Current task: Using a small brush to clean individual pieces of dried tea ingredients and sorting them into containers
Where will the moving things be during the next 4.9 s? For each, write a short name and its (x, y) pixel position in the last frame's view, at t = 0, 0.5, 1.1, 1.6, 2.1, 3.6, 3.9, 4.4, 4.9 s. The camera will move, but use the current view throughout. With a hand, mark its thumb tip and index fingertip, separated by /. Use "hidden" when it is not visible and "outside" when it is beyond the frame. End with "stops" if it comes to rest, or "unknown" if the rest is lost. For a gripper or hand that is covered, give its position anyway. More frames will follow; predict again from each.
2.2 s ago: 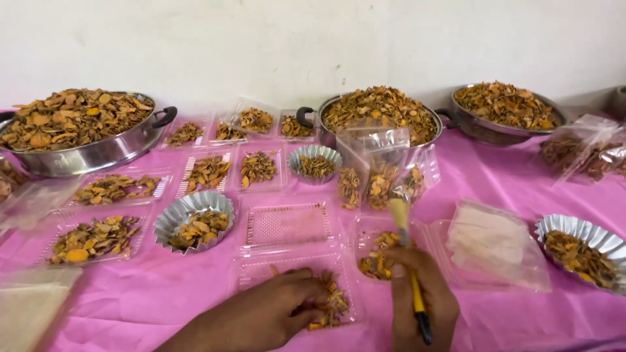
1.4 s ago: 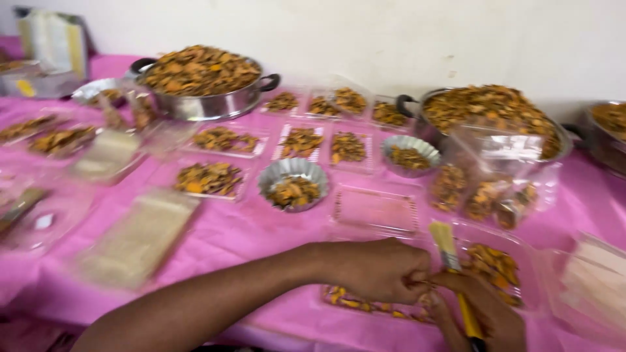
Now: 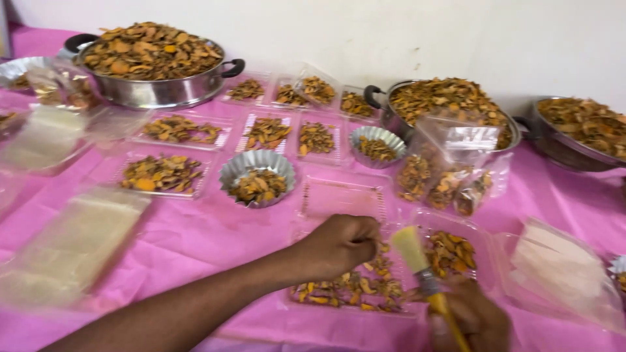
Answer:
small yellow-handled brush: (433, 293) (430, 292) (422, 258) (440, 287) (447, 277) (415, 280) (420, 278) (445, 298) (441, 311)
dried orange-brown tea slice: (381, 244) (385, 242) (398, 265) (389, 247) (393, 258) (397, 270) (393, 266) (382, 249) (381, 247)
left hand: (375, 250)/(375, 258) (373, 244)/(368, 253) (384, 272)/(386, 277) (387, 246)/(373, 257) (389, 250)/(373, 262) (393, 270)/(377, 273) (386, 273)/(378, 274) (376, 249)/(362, 257) (377, 247)/(363, 256)
right hand: (434, 299)/(424, 277) (434, 309)/(428, 282) (408, 273)/(401, 251) (465, 277)/(442, 257) (440, 276)/(424, 254) (388, 283)/(389, 277) (391, 273)/(394, 273) (444, 297)/(431, 273) (440, 304)/(422, 284)

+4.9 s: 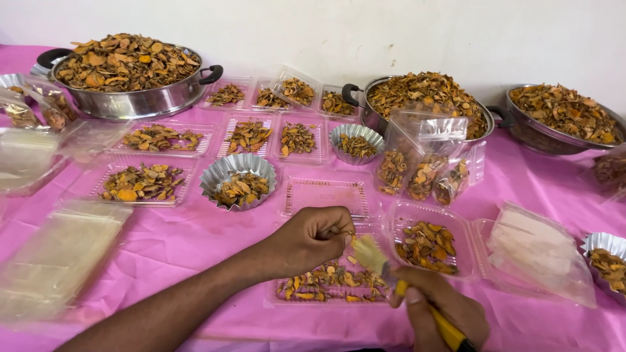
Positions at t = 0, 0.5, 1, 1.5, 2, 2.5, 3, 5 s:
small yellow-handled brush: (409, 293) (401, 263) (408, 281) (400, 287) (408, 253) (439, 249) (390, 262) (395, 283)
dried orange-brown tea slice: (353, 238) (365, 252) (355, 248) (360, 245) (385, 247) hidden hidden hidden
left hand: (350, 238)/(336, 248) (357, 247)/(355, 257) (356, 247)/(345, 253) (354, 248)/(348, 253) (361, 258)/(360, 253) (299, 265)/(298, 264) (319, 280)/(327, 267) (334, 265)/(328, 279)
right hand: (408, 287)/(392, 270) (369, 256)/(369, 249) (409, 287)/(401, 262) (411, 313)/(401, 287) (390, 252)/(392, 248) (413, 247)/(398, 231) (353, 279)/(347, 277) (412, 315)/(394, 292)

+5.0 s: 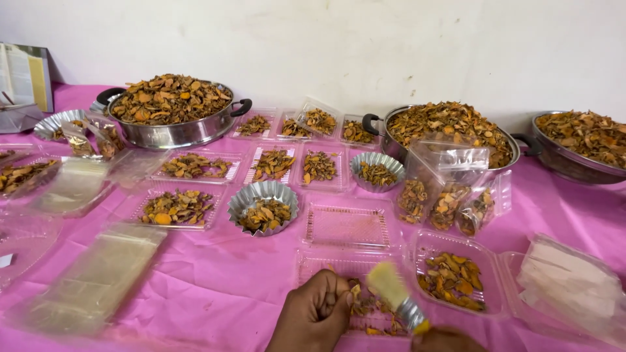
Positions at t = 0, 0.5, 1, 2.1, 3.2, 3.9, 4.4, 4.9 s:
small yellow-handled brush: (413, 315) (394, 302) (395, 304) (395, 339) (426, 284) (373, 285) (408, 291) (416, 290)
dried orange-brown tea slice: (355, 290) (363, 306) (369, 312) (353, 304) hidden hidden hidden hidden
dried orange-brown tea slice: hidden hidden hidden hidden hidden (352, 301) (368, 296) (370, 292)
left hand: (351, 293)/(344, 307) (355, 305)/(353, 314) (363, 328)/(353, 326) (351, 320)/(356, 312) (321, 287)/(326, 285) (319, 294)/(321, 294) (355, 299)/(357, 296) (368, 305)/(361, 309)
right hand: (431, 351)/(412, 325) (373, 308)/(369, 301) (375, 306)/(367, 298) outside/(422, 320) (419, 307)/(388, 283) (377, 319)/(347, 304) (373, 298)/(363, 288) (376, 294)/(373, 288)

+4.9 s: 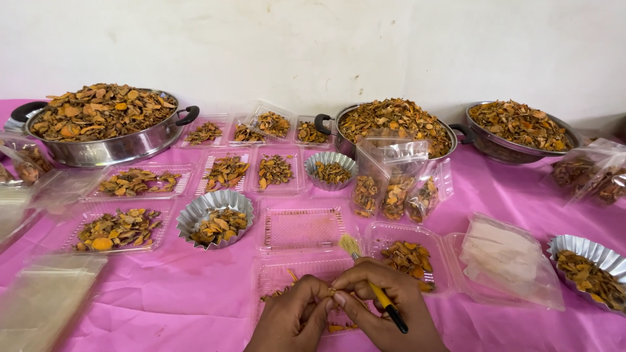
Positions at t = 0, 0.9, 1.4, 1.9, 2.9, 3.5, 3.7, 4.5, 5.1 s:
small yellow-handled brush: (373, 284) (372, 306) (371, 322) (353, 295) (391, 307) (439, 246) (404, 270) (337, 287) (332, 296)
dried orange-brown tea slice: (332, 291) (319, 290) (313, 291) (322, 302) (323, 300) hidden hidden hidden hidden
left hand: (331, 304)/(325, 309) (318, 301)/(309, 310) (312, 299)/(307, 312) (318, 308)/(317, 317) (317, 307)/(317, 316) (286, 285)/(289, 290) (279, 285)/(283, 288) (291, 298)/(295, 305) (291, 300)/(278, 317)
right hand: (336, 293)/(332, 287) (388, 326)/(370, 311) (399, 326)/(372, 317) (334, 305)/(330, 301) (378, 330)/(364, 308) (418, 250)/(409, 247) (390, 266)/(374, 249) (302, 297)/(294, 290) (304, 303)/(295, 294)

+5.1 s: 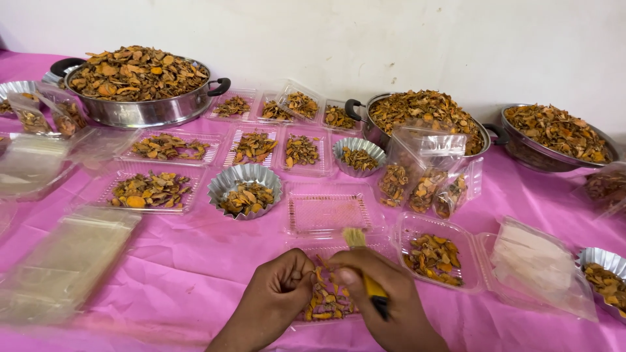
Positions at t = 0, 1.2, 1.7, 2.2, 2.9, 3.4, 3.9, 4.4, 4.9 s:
small yellow-handled brush: (367, 274) (345, 313) (358, 274) (352, 273) (347, 271) (361, 299) (378, 270) (414, 258) (361, 282)
dried orange-brown tea slice: (319, 271) (315, 269) (321, 269) (324, 270) (321, 273) (319, 278) (345, 271) hidden hidden
left hand: (317, 276)/(305, 289) (313, 270)/(305, 285) (317, 271)/(312, 286) (318, 272)/(321, 289) (318, 276)/(310, 286) (316, 275)/(309, 286) (321, 284)/(322, 286) (319, 288)/(323, 290) (320, 288)/(322, 292)
right hand: (338, 277)/(328, 268) (357, 332)/(344, 305) (340, 273)/(332, 261) (349, 291)/(335, 270) (343, 295)/(326, 262) (372, 319)/(355, 295) (358, 267)/(349, 269) (400, 264)/(381, 245) (335, 308)/(328, 306)

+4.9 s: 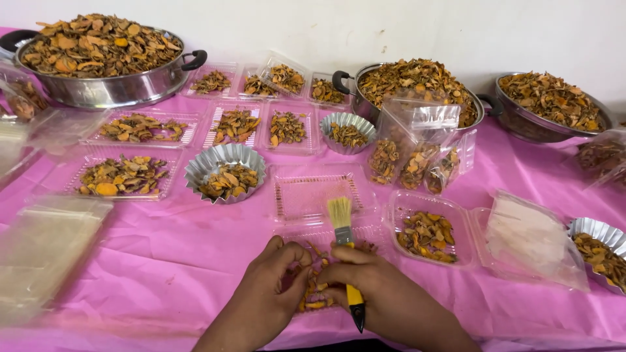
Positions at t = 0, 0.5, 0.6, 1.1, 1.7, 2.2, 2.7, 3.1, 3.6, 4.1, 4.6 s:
small yellow-handled brush: (349, 264) (358, 262) (357, 260) (355, 257) (383, 266) (329, 295) (365, 266) (340, 263) (346, 263) (345, 300) (348, 263)
dried orange-brown tea slice: hidden hidden (319, 275) (318, 269) (306, 263) (302, 261) (306, 261) (307, 270) (305, 264) (296, 266) (313, 270)
left hand: (307, 271)/(309, 275) (310, 273)/(315, 274) (311, 275)/(318, 276) (312, 273)/(314, 277) (306, 265)/(295, 278) (303, 260)/(300, 277) (303, 264)/(300, 278) (303, 272)/(308, 279) (304, 270)/(300, 279) (298, 264)/(297, 276) (307, 270)/(310, 275)
right hand: (322, 292)/(314, 290) (329, 279)/(329, 280) (327, 276)/(324, 273) (329, 277)/(318, 274) (400, 257)/(382, 255) (340, 292)/(329, 298) (342, 313)/(335, 275) (318, 274)/(312, 265) (325, 269)/(321, 263) (358, 307)/(337, 291) (329, 264)/(324, 265)

